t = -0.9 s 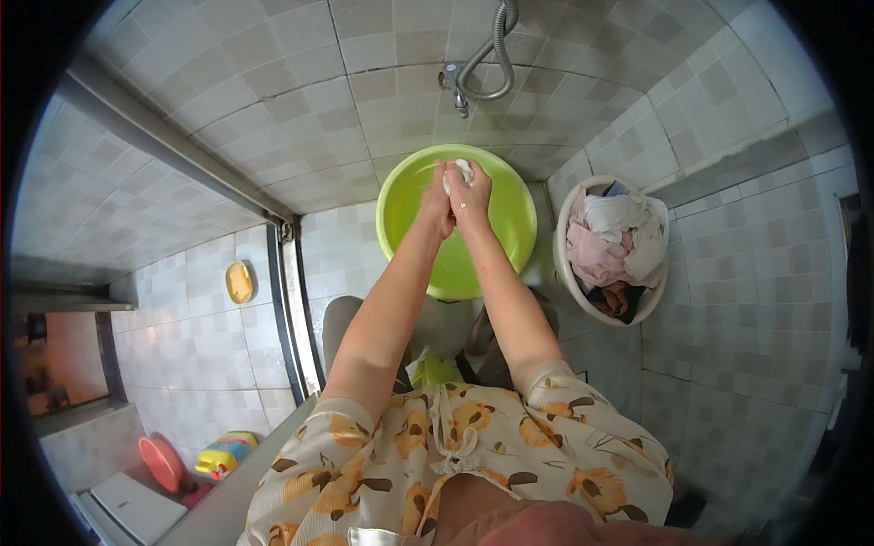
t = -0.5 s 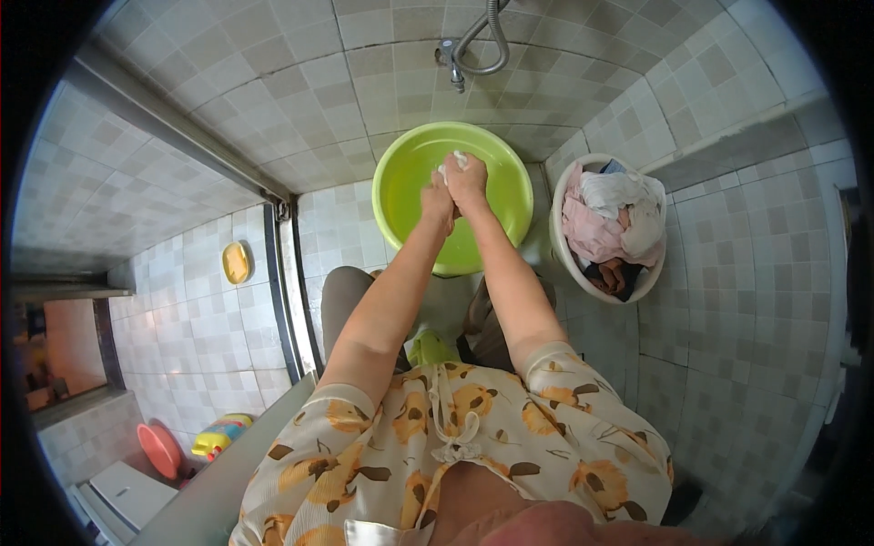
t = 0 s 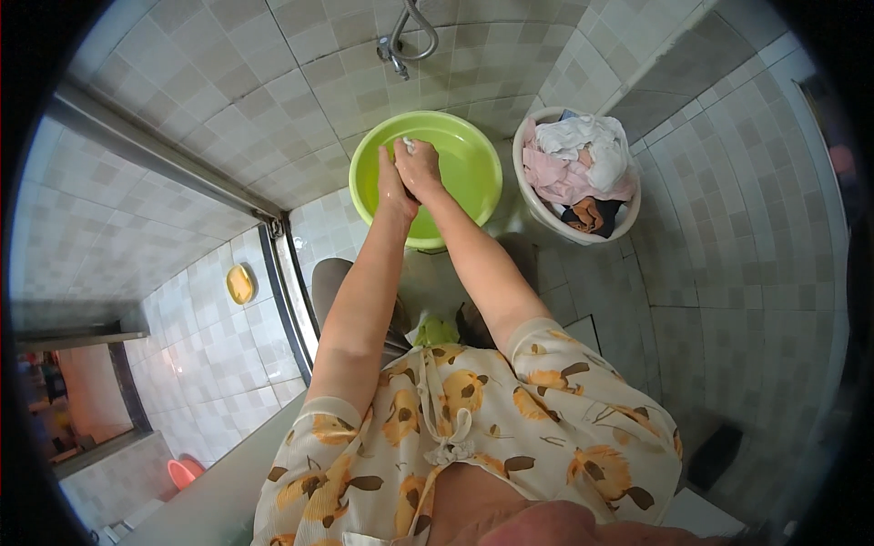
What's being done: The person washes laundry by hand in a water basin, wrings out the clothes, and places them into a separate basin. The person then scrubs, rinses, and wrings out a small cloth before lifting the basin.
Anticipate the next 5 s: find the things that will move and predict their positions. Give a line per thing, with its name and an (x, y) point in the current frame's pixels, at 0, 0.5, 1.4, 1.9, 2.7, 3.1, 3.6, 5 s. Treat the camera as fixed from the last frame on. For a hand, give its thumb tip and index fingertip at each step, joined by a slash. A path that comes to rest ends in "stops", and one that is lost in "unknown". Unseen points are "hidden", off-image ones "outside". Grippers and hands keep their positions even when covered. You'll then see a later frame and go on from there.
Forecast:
small white cloth: (407, 145) (431, 134) hidden hidden hidden hidden (480, 238) (447, 281)
lime green plastic basin: (426, 179) (426, 179) (426, 179) (426, 179) (426, 179) (426, 179) (426, 179) (421, 216)
left hand: (384, 150)/(413, 149) (419, 132)/(434, 135) (402, 96)/(430, 104) (440, 93)/(470, 100) (373, 198)/(395, 203) (382, 225)/(400, 230) (451, 231)/(470, 233) (430, 279)/(437, 277)
right hand: (399, 141)/(401, 156) (422, 124)/(424, 142) (403, 82)/(407, 107) (437, 85)/(445, 111) (364, 189)/(380, 209) (371, 214)/(391, 224) (462, 144)/(469, 154) (474, 174)/(478, 171)

